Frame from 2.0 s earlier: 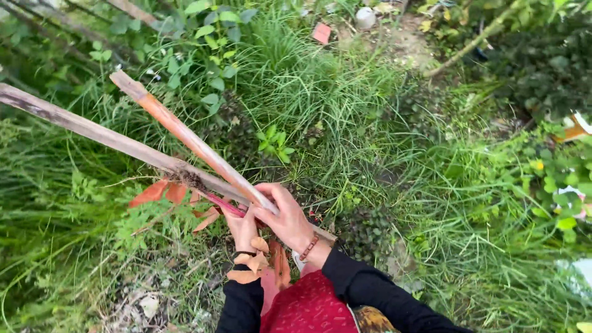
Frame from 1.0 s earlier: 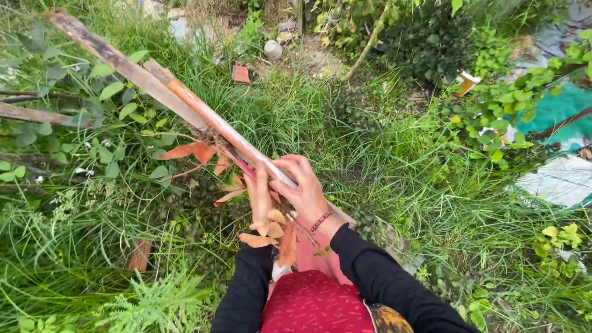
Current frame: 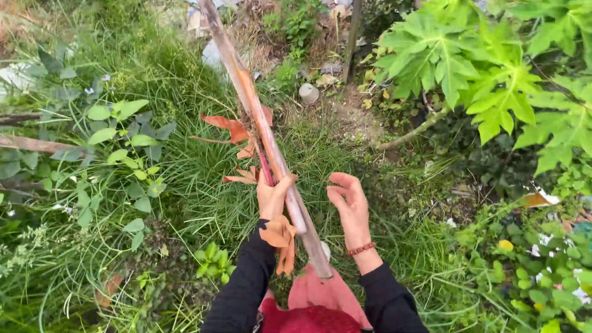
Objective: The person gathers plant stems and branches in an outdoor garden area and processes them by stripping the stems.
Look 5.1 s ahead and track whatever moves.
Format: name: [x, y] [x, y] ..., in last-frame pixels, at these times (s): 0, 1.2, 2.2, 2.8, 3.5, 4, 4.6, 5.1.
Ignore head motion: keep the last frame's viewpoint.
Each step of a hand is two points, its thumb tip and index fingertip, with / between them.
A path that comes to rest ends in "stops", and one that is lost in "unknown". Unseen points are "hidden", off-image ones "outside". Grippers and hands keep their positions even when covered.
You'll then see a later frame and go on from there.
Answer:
bundle of wooden sticks and dry leafy stems: [264, 134] outside outside outside outside outside outside outside
left hand: [293, 175]/[281, 164] [221, 2]/[213, 2] outside outside outside outside outside outside
right hand: [329, 192]/[334, 176] [246, 10]/[245, 1] outside outside outside outside outside outside

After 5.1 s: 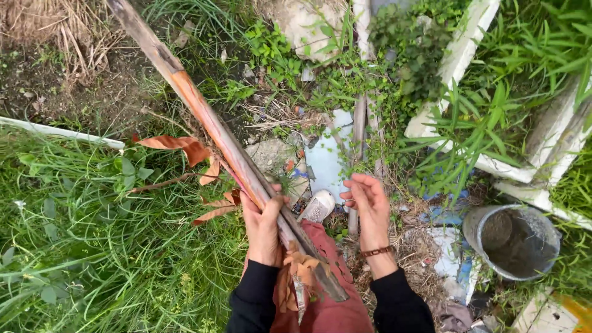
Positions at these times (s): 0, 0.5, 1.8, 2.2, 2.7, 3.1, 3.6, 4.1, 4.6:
bundle of wooden sticks and dry leafy stems: [225, 146] [155, 69] outside outside outside outside outside outside outside
left hand: [278, 198]/[263, 184] [219, 131]/[203, 115] outside outside outside outside outside outside outside
right hand: [355, 186]/[354, 178] [324, 125]/[325, 116] outside outside outside outside outside outside outside

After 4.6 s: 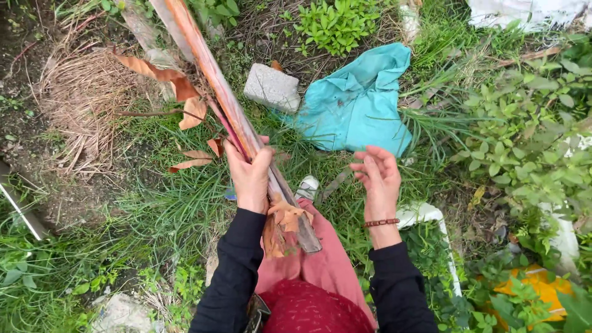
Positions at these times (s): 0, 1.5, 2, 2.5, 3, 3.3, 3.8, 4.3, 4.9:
bundle of wooden sticks and dry leafy stems: [229, 106] outside outside outside outside outside outside outside outside
left hand: [269, 149]/[250, 135] outside outside outside outside outside outside outside [560, 42]/[557, 29]
right hand: [368, 158]/[369, 149] [463, 23]/[461, 22] [491, 29]/[488, 30] [539, 25]/[534, 27] [544, 28]/[543, 33] [557, 40]/[558, 47] [565, 21]/[564, 30] [544, 97]/[547, 102] [526, 115]/[532, 122]

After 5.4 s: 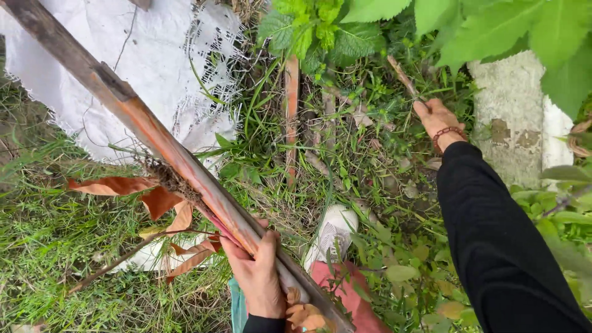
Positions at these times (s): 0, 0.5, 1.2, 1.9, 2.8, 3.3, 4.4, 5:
bundle of wooden sticks and dry leafy stems: [180, 162] [176, 168] [181, 159] [147, 195] [125, 212] [151, 216] [161, 243] [167, 233]
dry branch with many twigs: hidden hidden hidden [321, 44] [390, 52] [382, 66] [363, 86] [359, 81]
left hand: [272, 235]/[245, 220] [267, 240]/[240, 226] [267, 241]/[241, 224] [239, 290]/[216, 271] outside/[211, 315] outside/[220, 319] outside outside/[230, 323]
right hand: [412, 108]/[426, 106] [413, 101]/[415, 111] [376, 70]/[404, 56] [407, 96]/[406, 108] [462, 173]/[455, 184] [464, 175]/[462, 185] [460, 165]/[450, 191] [430, 137]/[428, 144]

